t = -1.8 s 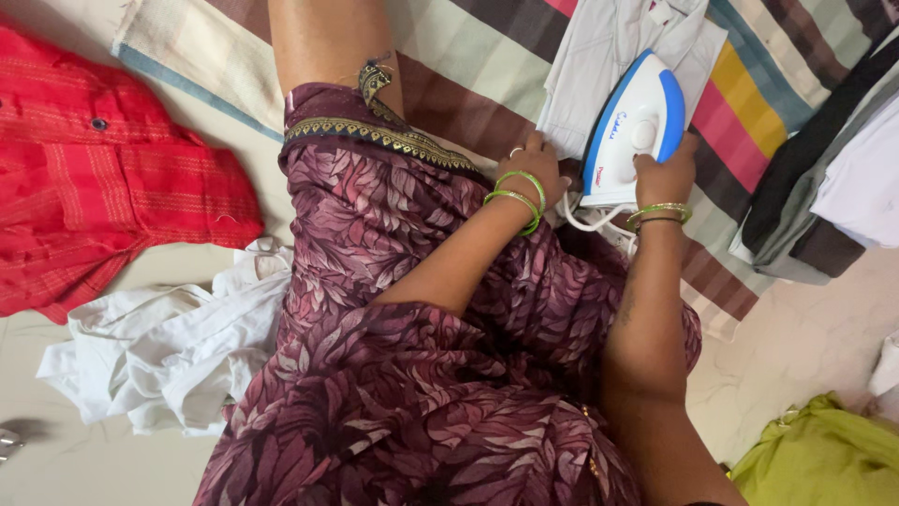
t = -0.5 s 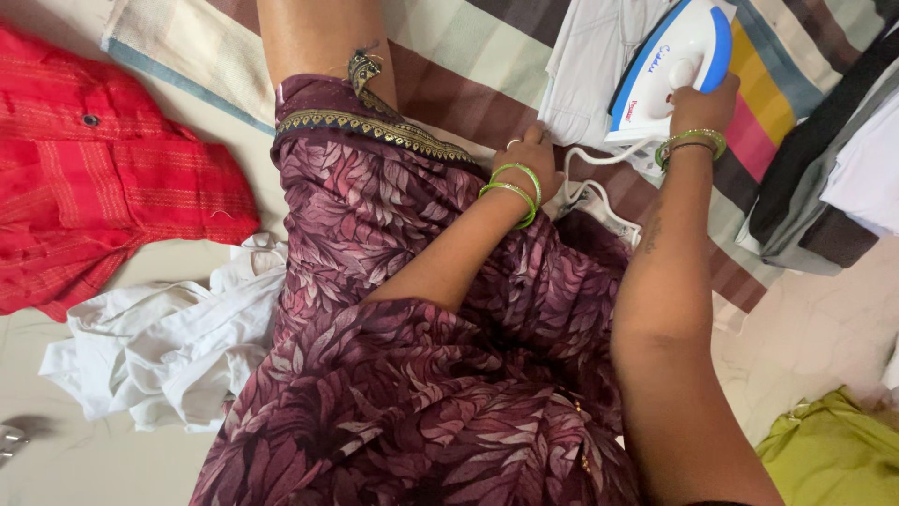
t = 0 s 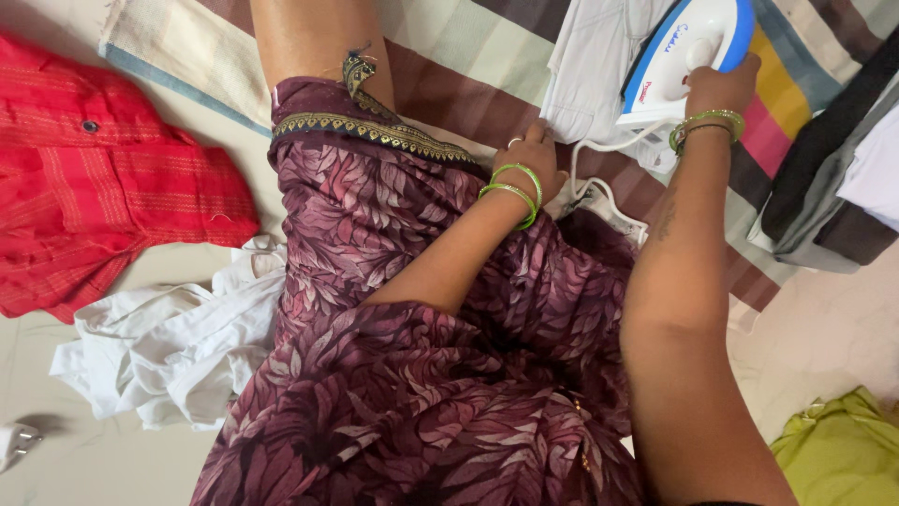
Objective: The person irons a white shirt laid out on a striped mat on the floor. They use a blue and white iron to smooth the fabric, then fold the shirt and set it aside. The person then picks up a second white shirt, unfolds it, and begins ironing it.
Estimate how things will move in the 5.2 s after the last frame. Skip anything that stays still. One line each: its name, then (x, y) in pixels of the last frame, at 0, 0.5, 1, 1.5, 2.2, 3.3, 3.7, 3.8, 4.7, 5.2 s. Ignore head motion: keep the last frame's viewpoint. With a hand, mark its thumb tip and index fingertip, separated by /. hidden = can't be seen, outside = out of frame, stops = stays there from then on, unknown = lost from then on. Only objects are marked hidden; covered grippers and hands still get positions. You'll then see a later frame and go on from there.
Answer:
blue and white iron: (688, 51) (699, 42) (700, 52) (709, 35) (701, 85) (651, 42) (653, 88) (655, 86) (648, 42) (661, 59)
right hand: (702, 71)/(728, 56) (728, 49)/(754, 26) (756, 26)/(756, 25) (761, 26)/(786, 8) (707, 112)/(745, 97) (683, 45)/(721, 9) (664, 113)/(706, 74) (665, 115)/(708, 76) (675, 57)/(712, 17) (677, 86)/(711, 44)

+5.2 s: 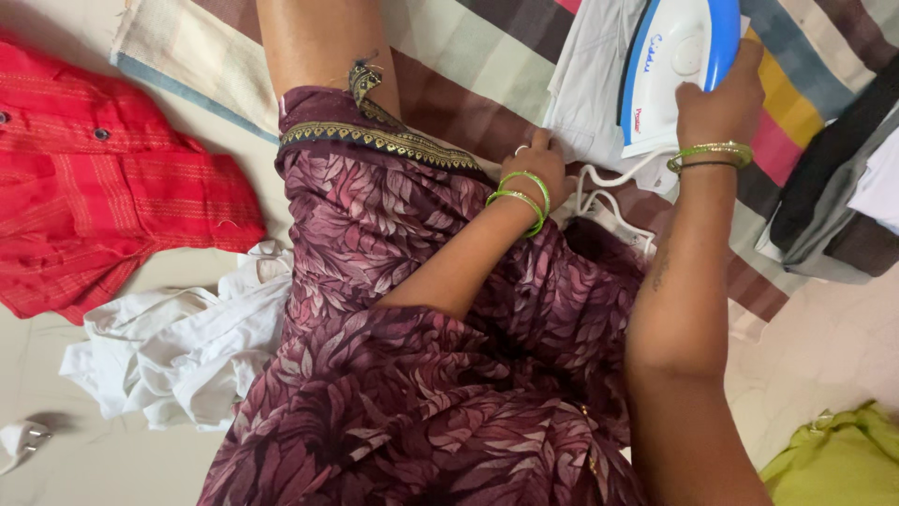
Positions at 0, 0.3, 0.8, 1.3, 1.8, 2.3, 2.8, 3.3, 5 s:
blue and white iron: (677, 63) (663, 46) (670, 47) (668, 49) (663, 46) (647, 51) (647, 58) (642, 48) hidden
right hand: (693, 91)/(729, 48) (689, 63)/(720, 28) (703, 64)/(736, 24) (694, 67)/(726, 22) (700, 57)/(720, 29) (685, 54)/(707, 29) (681, 57)/(693, 49) (687, 38)/(698, 26) unknown

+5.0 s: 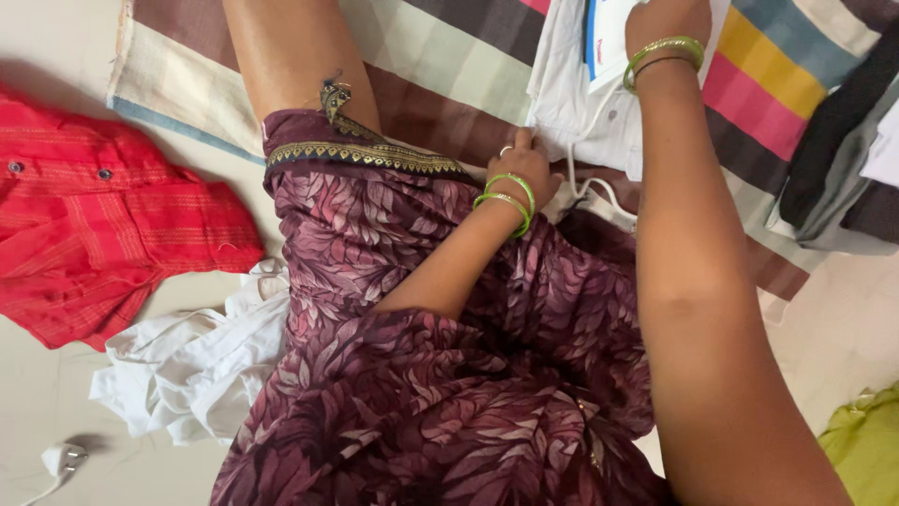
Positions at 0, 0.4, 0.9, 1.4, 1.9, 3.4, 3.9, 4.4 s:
blue and white iron: hidden (616, 59) (615, 30) (626, 48) (639, 67) (653, 47) (637, 50) (663, 45)

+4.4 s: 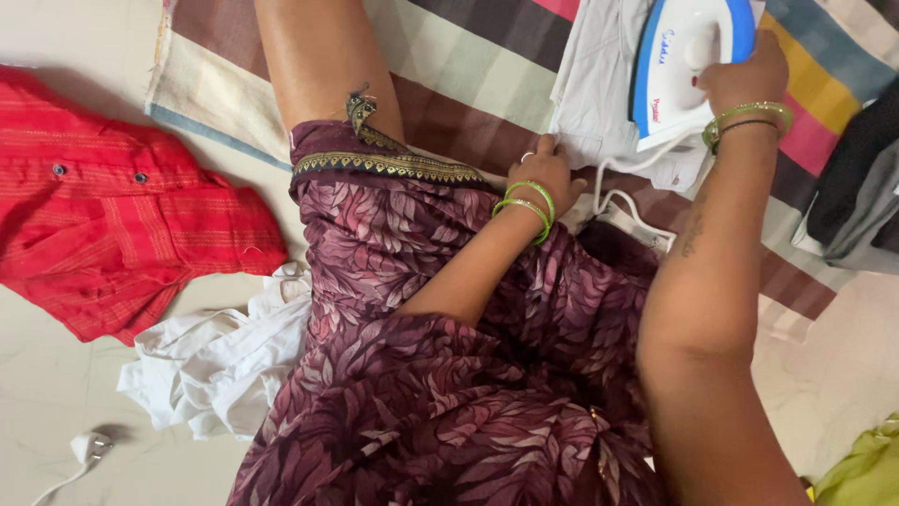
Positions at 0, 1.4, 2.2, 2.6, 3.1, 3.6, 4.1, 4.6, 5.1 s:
blue and white iron: (688, 59) (677, 57) (649, 147) (651, 134) (646, 163) (675, 137) (664, 145) (670, 150) (664, 155)
right hand: (702, 76)/(733, 52) (704, 71)/(730, 39) (664, 170)/(690, 152) (663, 160)/(691, 139) (655, 189)/(686, 170) (679, 168)/(711, 149) (672, 169)/(703, 155) (685, 174)/(706, 154) (683, 181)/(700, 156)

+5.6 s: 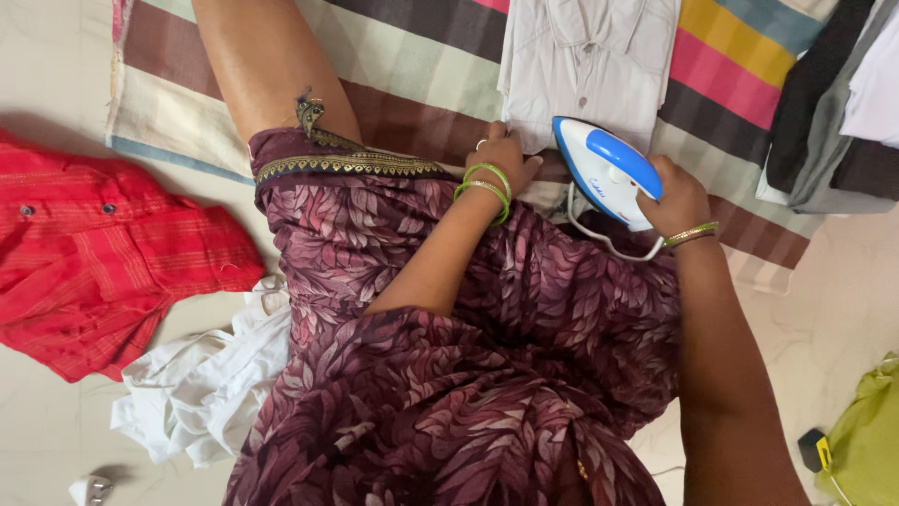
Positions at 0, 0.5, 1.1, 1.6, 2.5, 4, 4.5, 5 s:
blue and white iron: (608, 171) (683, 170) (810, 192) (769, 196) (669, 204) stops
folded white collared shirt: (586, 51) (586, 51) (586, 51) (586, 51) (586, 51) (568, 77) (853, 185) (896, 172)
left hand: (539, 163)/(513, 145) (535, 164)/(511, 138) (523, 162)/(506, 133) (519, 160)/(510, 124) (510, 155)/(502, 115) (498, 78)/(492, 72) (830, 109)/(819, 98) (583, 149)/(584, 83)
right hand: (642, 188)/(647, 164) (693, 193)/(717, 179) (780, 199)/(815, 203) (723, 197)/(739, 193) (721, 182)/(782, 208) (627, 89)/(645, 71) unknown

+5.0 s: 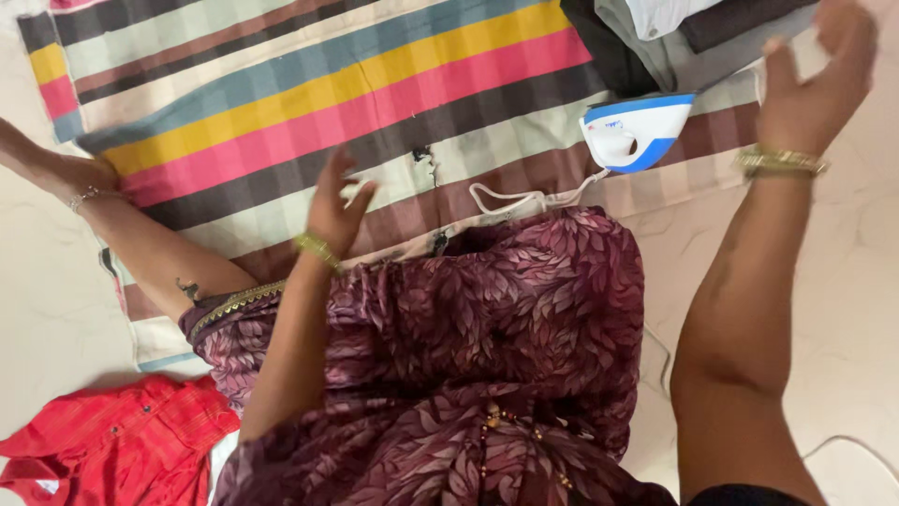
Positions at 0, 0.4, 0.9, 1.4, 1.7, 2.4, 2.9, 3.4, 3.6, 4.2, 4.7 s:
crumpled white shirt: (222, 457) (222, 457) (222, 457) (222, 457) (222, 457) outside outside outside outside (181, 241) (181, 241)
red checked shirt: (119, 443) (119, 443) (119, 443) (10, 490) outside (36, 478) stops
left hand: (372, 189)/(338, 147) (174, 387)/(115, 399) (174, 414)/(114, 422) (135, 425)/(116, 411) (82, 454)/(56, 448) (227, 480)/(201, 480) (148, 502)/(149, 480) outside outside (245, 271)/(196, 243) (234, 376)/(226, 375)
right hand: (747, 81)/(785, 50) (547, 207)/(563, 179) (382, 305)/(382, 283) (389, 292)/(391, 274) (394, 293)/(397, 273) (393, 292)/(399, 272) (385, 307)/(386, 287) (384, 311)/(391, 291) (381, 311)/(392, 292) (374, 310)/(378, 288) (344, 328)/(334, 298)

